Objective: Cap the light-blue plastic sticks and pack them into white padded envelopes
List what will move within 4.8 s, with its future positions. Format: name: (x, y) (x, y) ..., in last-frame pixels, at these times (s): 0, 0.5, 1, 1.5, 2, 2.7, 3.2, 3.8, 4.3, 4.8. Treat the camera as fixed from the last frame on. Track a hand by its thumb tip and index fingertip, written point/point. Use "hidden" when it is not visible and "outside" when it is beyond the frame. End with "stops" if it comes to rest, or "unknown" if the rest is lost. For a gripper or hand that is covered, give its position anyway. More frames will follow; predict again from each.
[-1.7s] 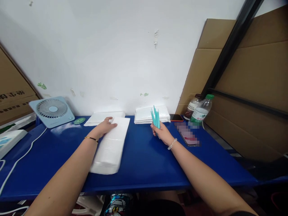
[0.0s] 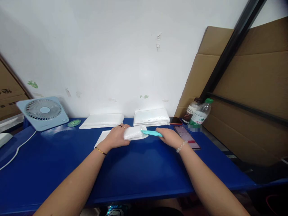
white padded envelope: (122, 136) (132, 126) (124, 130) (125, 129) (151, 113) stops
bunch of light-blue plastic sticks: (152, 133) (142, 120) hidden hidden hidden hidden hidden hidden hidden hidden
white padded envelope: (104, 120) (104, 120) (104, 120) (104, 120) (104, 120) (104, 120) (124, 128) (92, 115) (89, 105) (82, 146)
left hand: (128, 141)/(131, 130) (133, 135)/(134, 123) (125, 132)/(133, 122) unknown
right hand: (161, 136)/(158, 134) (145, 117)/(135, 115) (129, 112)/(123, 108) (126, 115)/(134, 117) (164, 110)/(167, 112) (120, 123)/(119, 124) (140, 152)/(142, 127) (137, 143)/(134, 135) (133, 147)/(128, 140) (147, 137)/(143, 135)

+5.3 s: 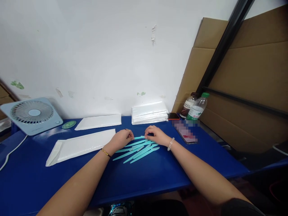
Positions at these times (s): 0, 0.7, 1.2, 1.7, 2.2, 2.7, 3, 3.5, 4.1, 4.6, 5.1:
left hand: (134, 138)/(133, 140) (138, 142)/(137, 144) (129, 134)/(129, 137) (140, 139)/(138, 139) (130, 135)/(130, 135) (134, 135)/(135, 131) (139, 141)/(139, 143) (125, 147)/(125, 145) (131, 140)/(130, 142) (132, 136)/(131, 133) (132, 136)/(132, 139)
right hand: (145, 138)/(146, 138) (148, 140)/(149, 139) (151, 133)/(153, 133) (150, 140)/(151, 138) (152, 133)/(154, 133) (153, 142)/(154, 142) (149, 139)/(150, 140) (154, 129)/(154, 130) (144, 140)/(145, 140) (142, 147)/(142, 144) (146, 137)/(148, 137)

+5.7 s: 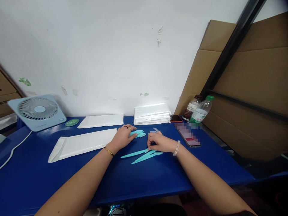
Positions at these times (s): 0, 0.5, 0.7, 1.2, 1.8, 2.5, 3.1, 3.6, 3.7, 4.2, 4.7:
light-blue plastic stick: hidden hidden (147, 158) (147, 158) (147, 158) (142, 139) (139, 130) (139, 131) (139, 131) (140, 133) (140, 133)
left hand: (137, 134)/(137, 131) (139, 144)/(137, 145) (133, 136)/(133, 135) (140, 140)/(140, 127) (134, 134)/(135, 128) (143, 140)/(144, 137) (137, 132)/(137, 136) (138, 132)/(135, 139) (137, 132)/(136, 139) stops
right hand: (148, 150)/(150, 149) (147, 143)/(148, 143) (154, 135)/(154, 135) (156, 148)/(156, 146) (156, 135)/(157, 134) (150, 142)/(152, 142) (156, 143)/(156, 142) (155, 138)/(154, 139) (156, 132)/(155, 132) (152, 132)/(150, 131) (153, 131)/(151, 130)

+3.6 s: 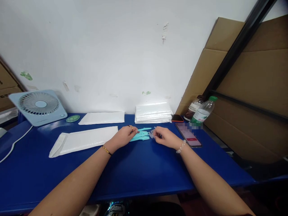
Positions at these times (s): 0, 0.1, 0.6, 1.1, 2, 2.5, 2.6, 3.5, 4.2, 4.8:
light-blue plastic stick: (140, 130) (140, 129) (141, 131) (142, 131) (142, 135) (142, 156) stops
light-blue plastic stick: hidden hidden hidden hidden hidden (138, 138) (139, 138) (141, 134) (139, 151) (139, 151)
left hand: (139, 130)/(136, 137) (139, 130)/(137, 137) (139, 132)/(139, 138) (140, 132)/(139, 138) (142, 135)/(140, 142) (135, 140)/(135, 137) (134, 139)/(134, 138) (137, 133)/(137, 137) (135, 137)/(136, 135) (135, 132)/(134, 134)
right hand: (156, 137)/(155, 138) (158, 131)/(157, 131) (154, 130)/(151, 130) (155, 130)/(153, 129) (152, 135)/(150, 134) (153, 136)/(155, 135) (153, 136)/(155, 136) (153, 130)/(150, 130) (150, 137)/(150, 134) (156, 129)/(153, 128)

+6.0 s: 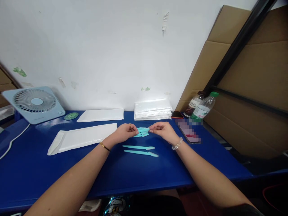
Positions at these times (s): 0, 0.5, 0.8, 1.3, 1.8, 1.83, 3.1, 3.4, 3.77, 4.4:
light-blue plastic stick: (141, 130) (139, 144) stops
light-blue plastic stick: hidden (138, 133) (138, 131) (141, 131) (141, 142) stops
left hand: (140, 133)/(137, 135) (135, 135)/(135, 132) (132, 131)/(130, 135) (135, 130)/(134, 133) (138, 137)/(138, 139) (138, 137)/(137, 138) (136, 131)/(135, 134) (140, 135)/(138, 139) (132, 133)/(132, 133) (136, 127)/(135, 130)
right hand: (150, 132)/(150, 130) (166, 135)/(164, 134) (161, 134)/(160, 134) (155, 129)/(153, 129) (157, 133)/(155, 133) (159, 131)/(156, 132) (154, 128)/(155, 130) (153, 132)/(152, 133) (159, 130)/(158, 130) (155, 125)/(154, 124)

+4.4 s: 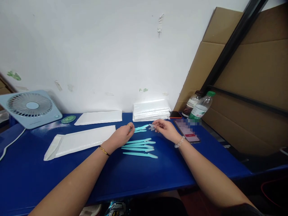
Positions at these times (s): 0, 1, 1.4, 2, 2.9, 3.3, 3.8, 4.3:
light-blue plastic stick: (140, 128) (139, 142) hidden hidden hidden hidden hidden hidden
light-blue plastic stick: hidden hidden (138, 129) (138, 129) (137, 133) (139, 134) stops
left hand: (134, 129)/(133, 132) (136, 135)/(135, 134) (130, 133)/(129, 135) (134, 134)/(132, 135) (130, 132)/(128, 133) (132, 134)/(131, 135) (129, 130)/(128, 130) (130, 131)/(129, 132)
right hand: (154, 126)/(153, 125) (155, 129)/(152, 128) (154, 133)/(155, 132) (151, 133)/(151, 132) (153, 132)/(152, 132) (150, 134)/(149, 135) (157, 127)/(157, 127) (153, 129)/(153, 131)

